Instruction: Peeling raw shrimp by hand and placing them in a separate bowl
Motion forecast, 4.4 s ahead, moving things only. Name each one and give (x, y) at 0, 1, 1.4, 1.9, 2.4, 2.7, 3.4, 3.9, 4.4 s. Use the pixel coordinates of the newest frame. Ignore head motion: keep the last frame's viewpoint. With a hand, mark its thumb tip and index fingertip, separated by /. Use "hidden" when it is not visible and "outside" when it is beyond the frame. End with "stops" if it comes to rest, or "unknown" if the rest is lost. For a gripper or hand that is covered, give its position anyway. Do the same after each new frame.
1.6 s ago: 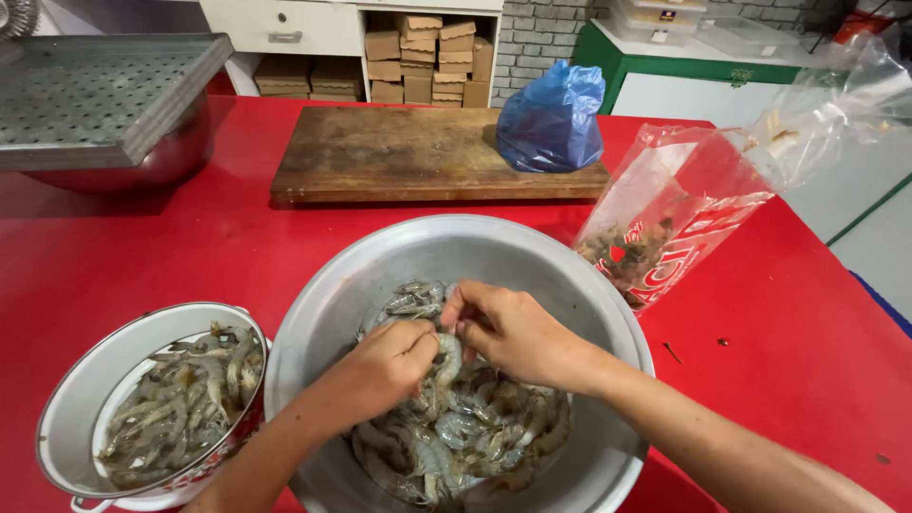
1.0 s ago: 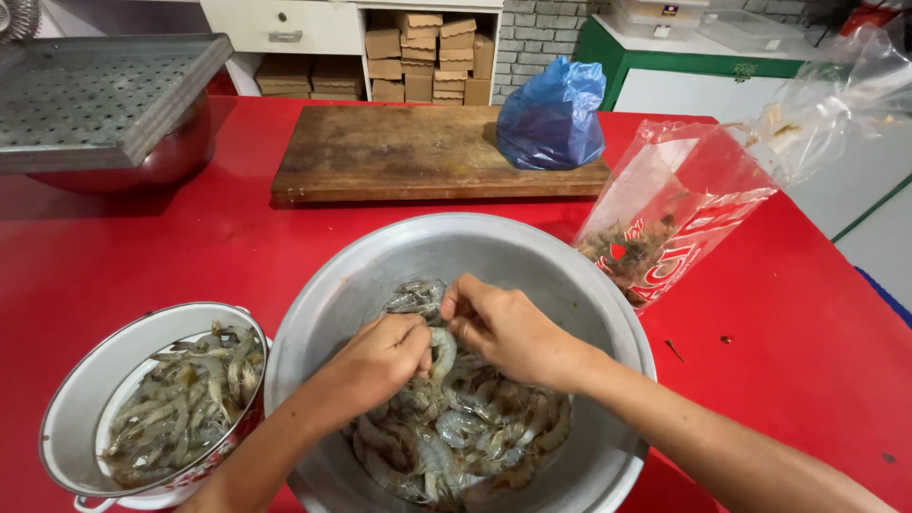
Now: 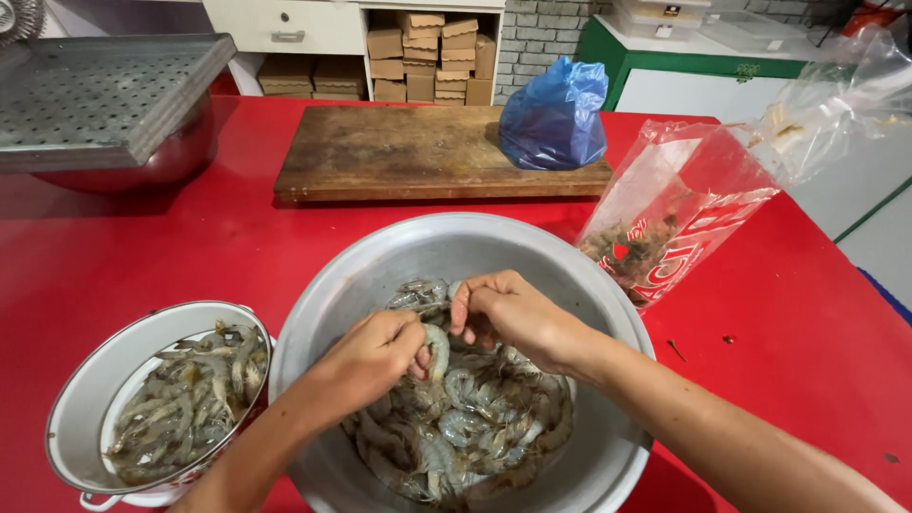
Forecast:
raw grey shrimp: (437, 349) (442, 350) (438, 342) (441, 351) (445, 348) (450, 347) (448, 352) (452, 350) (403, 292)
left hand: (420, 329)/(423, 363) (423, 330)/(418, 349) (416, 323)/(419, 357) (421, 335)/(432, 364) (428, 325)/(415, 365) (430, 320)/(416, 359) (402, 302)/(439, 320) (400, 303)/(433, 321) (373, 296)/(377, 313)
right hand: (470, 310)/(459, 328) (445, 324)/(437, 330) (451, 338)/(445, 327) (456, 340)/(436, 337) (457, 320)/(451, 336) (442, 320)/(445, 335) (446, 342)/(413, 338) (467, 346)/(453, 340) (481, 291)/(474, 284)

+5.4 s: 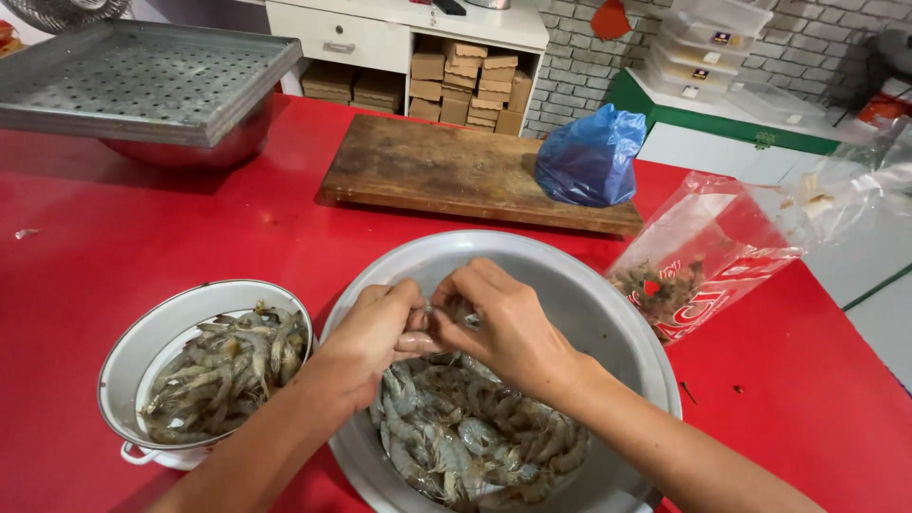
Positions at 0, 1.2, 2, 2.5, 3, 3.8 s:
raw grey shrimp: (426, 313) (174, 323) (254, 342) stops
left hand: (425, 304)/(428, 318) (153, 314)/(148, 349) (461, 345)/(451, 333) (458, 335)/(451, 341) (501, 349)/(486, 335) (444, 349)/(439, 354)
right hand: (434, 316)/(444, 305) (740, 220)/(744, 206) (701, 201)/(688, 181) (500, 329)/(500, 334) (483, 318)/(485, 331) (476, 344)/(479, 322)

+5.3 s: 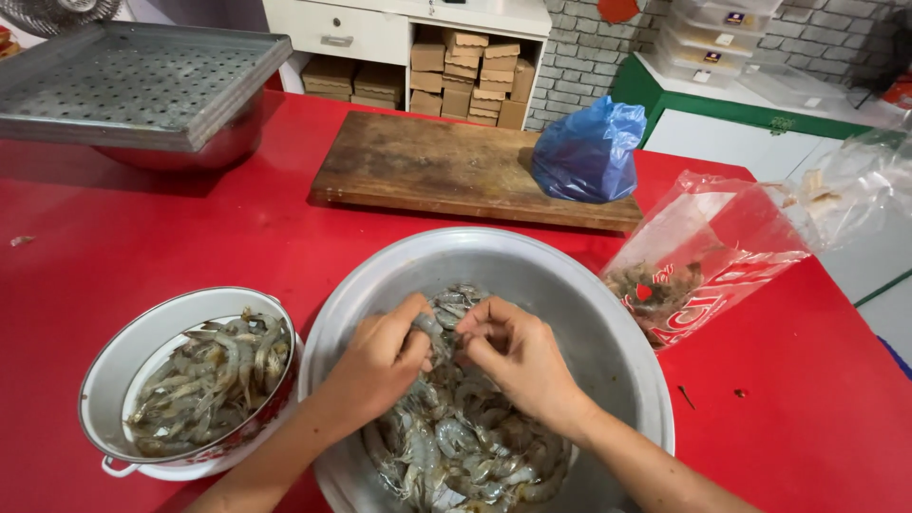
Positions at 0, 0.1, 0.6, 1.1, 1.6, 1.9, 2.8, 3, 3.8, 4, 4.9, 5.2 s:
raw grey shrimp: (429, 331) (427, 330) (438, 342) (445, 337) (453, 341) (446, 330) (452, 338) (454, 334) (445, 323) (448, 321) (440, 327) (442, 332)
left hand: (416, 336)/(432, 339) (421, 335)/(437, 338) (435, 351)/(432, 340) (438, 350)/(430, 330) (449, 358)/(443, 343) (447, 344)/(435, 327) (465, 352)/(457, 340) (476, 344)/(466, 342) (470, 349)/(466, 341) (463, 345)/(467, 333) (457, 342)/(451, 336) (458, 347)/(438, 355)
right hand: (470, 340)/(461, 336) (467, 337)/(460, 334) (469, 354)/(459, 339) (472, 347)/(464, 338) (484, 345)/(481, 340) (471, 343)/(468, 334) (476, 347)/(478, 337) (481, 343)/(480, 332) (474, 349)/(476, 333) (469, 347)/(469, 329) (475, 320)/(465, 323) (462, 336)/(460, 327)

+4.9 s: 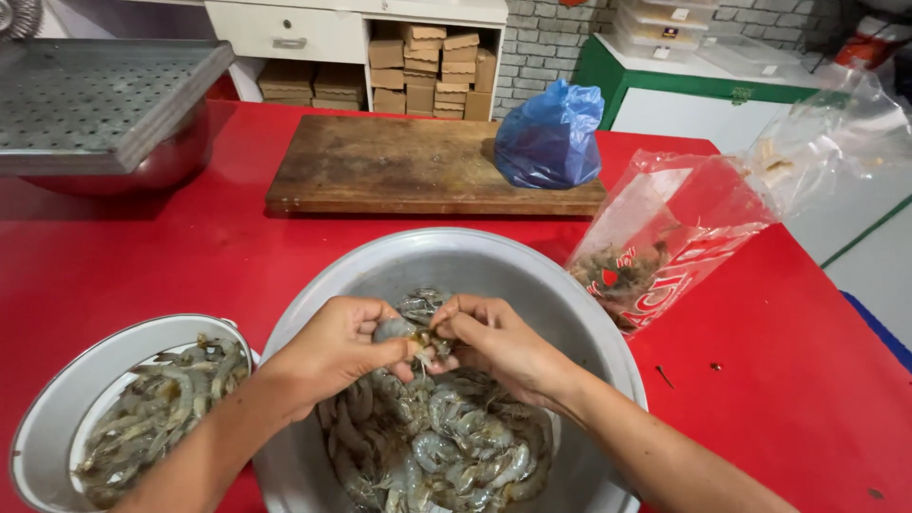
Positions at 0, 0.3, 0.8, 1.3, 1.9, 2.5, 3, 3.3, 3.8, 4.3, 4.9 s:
raw grey shrimp: (400, 333) (402, 339) (422, 350) (390, 348) (406, 353) (399, 348) (411, 347) (412, 342) (422, 349) (426, 316) (423, 318)
left hand: (419, 348)/(414, 342) (421, 353)/(401, 363) (433, 358)/(414, 379) (382, 364)/(385, 386) (402, 373)/(419, 379) (397, 362)/(398, 390) (403, 356)/(409, 371) (408, 345)/(409, 385) (408, 357)/(415, 377) (422, 321)/(425, 351) (409, 334)/(413, 348)
right hand: (436, 322)/(427, 326) (423, 341)/(420, 332) (448, 345)/(446, 342) (609, 132)/(611, 136) (497, 267)/(476, 261) (413, 364)/(422, 352) (432, 349)/(418, 335) (429, 345)/(420, 333) (432, 351)/(424, 336) (441, 310)/(432, 306) (435, 318)/(431, 316)

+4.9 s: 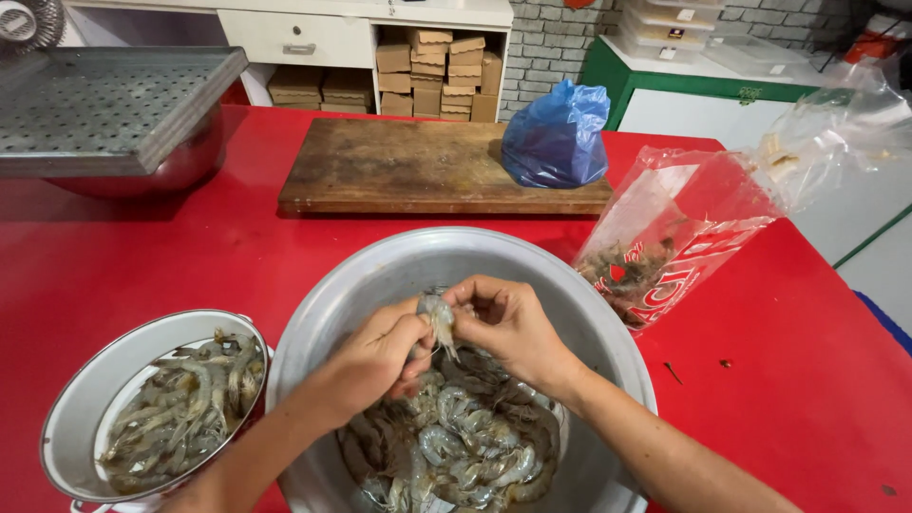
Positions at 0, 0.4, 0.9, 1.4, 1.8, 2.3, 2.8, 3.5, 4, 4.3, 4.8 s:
raw grey shrimp: (435, 315) (432, 339) (437, 345) (426, 349) (429, 351) (432, 348) (437, 295) (437, 314) (429, 310) (424, 321) (421, 321)
left hand: (422, 331)/(425, 344) (417, 358)/(392, 371) (415, 348)/(460, 312) (423, 354)/(408, 383) (429, 353)/(415, 378) (420, 358)/(408, 376) (417, 303)/(439, 322) (436, 335)/(420, 331) (428, 317)/(425, 309) (428, 326)/(429, 321) (416, 307)/(415, 307)
right hand: (446, 315)/(442, 313) (444, 331)/(438, 322) (437, 336)/(432, 338) (442, 336)/(431, 337) (431, 350)/(429, 340) (437, 347)/(428, 320) (427, 312)/(422, 305) (438, 332)/(449, 342) (441, 320)/(444, 329) (440, 324)/(441, 333) (452, 308)/(448, 313)

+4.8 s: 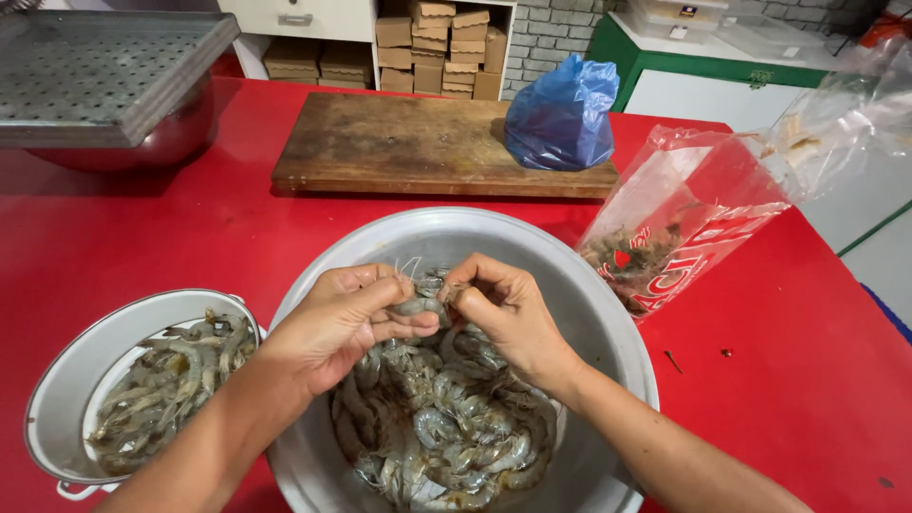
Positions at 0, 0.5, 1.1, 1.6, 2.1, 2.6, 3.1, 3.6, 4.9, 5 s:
raw grey shrimp: (419, 305) (439, 308) (424, 292) (410, 301) (415, 332) (417, 346) (421, 339) (442, 359) (438, 301) (450, 301)
left hand: (413, 291)/(412, 291) (400, 266)/(371, 254) (425, 311)/(425, 317) (397, 304)/(394, 335) (414, 333)/(385, 353) (429, 339)/(394, 359) (424, 343)/(393, 363) (419, 338)/(415, 371) (418, 315)/(419, 339) (420, 310)/(423, 336)
right hand: (451, 292)/(447, 297) (443, 294)/(441, 296) (434, 296)/(425, 294) (438, 300)/(426, 300) (420, 338)/(419, 329) (423, 358)/(442, 349) (424, 337)/(439, 341) (440, 347)/(444, 358) (434, 314)/(429, 314) (416, 340)/(418, 344)

